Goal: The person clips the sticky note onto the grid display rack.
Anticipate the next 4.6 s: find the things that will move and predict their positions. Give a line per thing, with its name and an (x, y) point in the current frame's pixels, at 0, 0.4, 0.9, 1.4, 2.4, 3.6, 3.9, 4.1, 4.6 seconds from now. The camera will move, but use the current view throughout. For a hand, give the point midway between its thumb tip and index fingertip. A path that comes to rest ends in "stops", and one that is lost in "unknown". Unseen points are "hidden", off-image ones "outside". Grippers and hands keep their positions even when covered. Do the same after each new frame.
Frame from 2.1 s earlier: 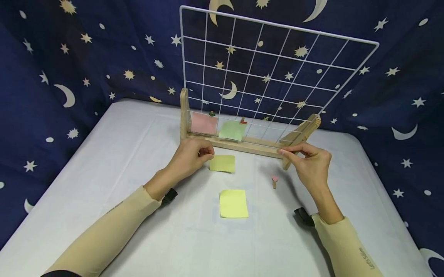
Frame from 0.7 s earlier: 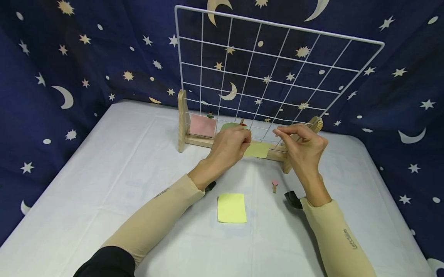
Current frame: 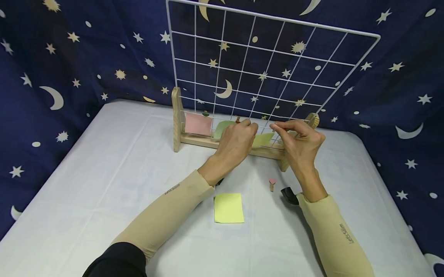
left hand: (260, 134) (259, 130) (259, 127) (259, 126) (256, 125) (257, 121) (256, 124) (252, 128) (241, 137)
right hand: (284, 123) (281, 122) (280, 121) (278, 121) (274, 122) (280, 121) (283, 123) (286, 124) (289, 139)

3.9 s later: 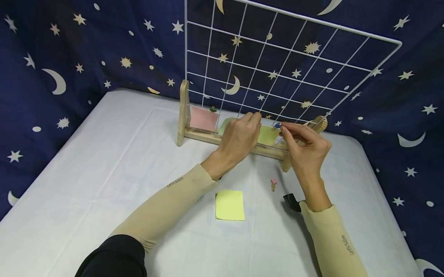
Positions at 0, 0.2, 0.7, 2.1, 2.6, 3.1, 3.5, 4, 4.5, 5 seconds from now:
left hand: (265, 123) (261, 127) (248, 136) (219, 166) (225, 182) (228, 195) stops
right hand: (293, 124) (295, 125) (298, 140) (296, 168) (292, 170) (289, 172) (283, 179) (282, 181) stops

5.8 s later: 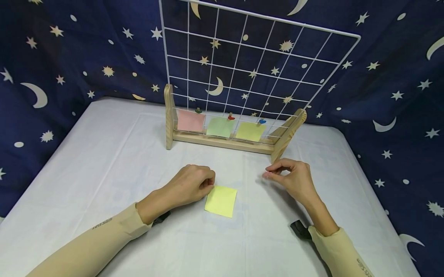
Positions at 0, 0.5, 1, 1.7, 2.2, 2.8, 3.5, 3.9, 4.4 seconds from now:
bright yellow sticky note: (221, 201) (222, 198) (227, 182) (237, 146) (243, 129) (243, 113) (246, 107) stops
mini clothespin with pink heart: (266, 175) (268, 172) (268, 158) (266, 132) (266, 113) (260, 96) (259, 90) (257, 91) (253, 92)
left hand: (217, 188) (218, 185) (223, 171) (231, 135) (237, 118) (237, 100) (238, 97) stops
right hand: (273, 174) (276, 171) (278, 158) (276, 131) (277, 112) (271, 92) (269, 88) (267, 88) (264, 87)

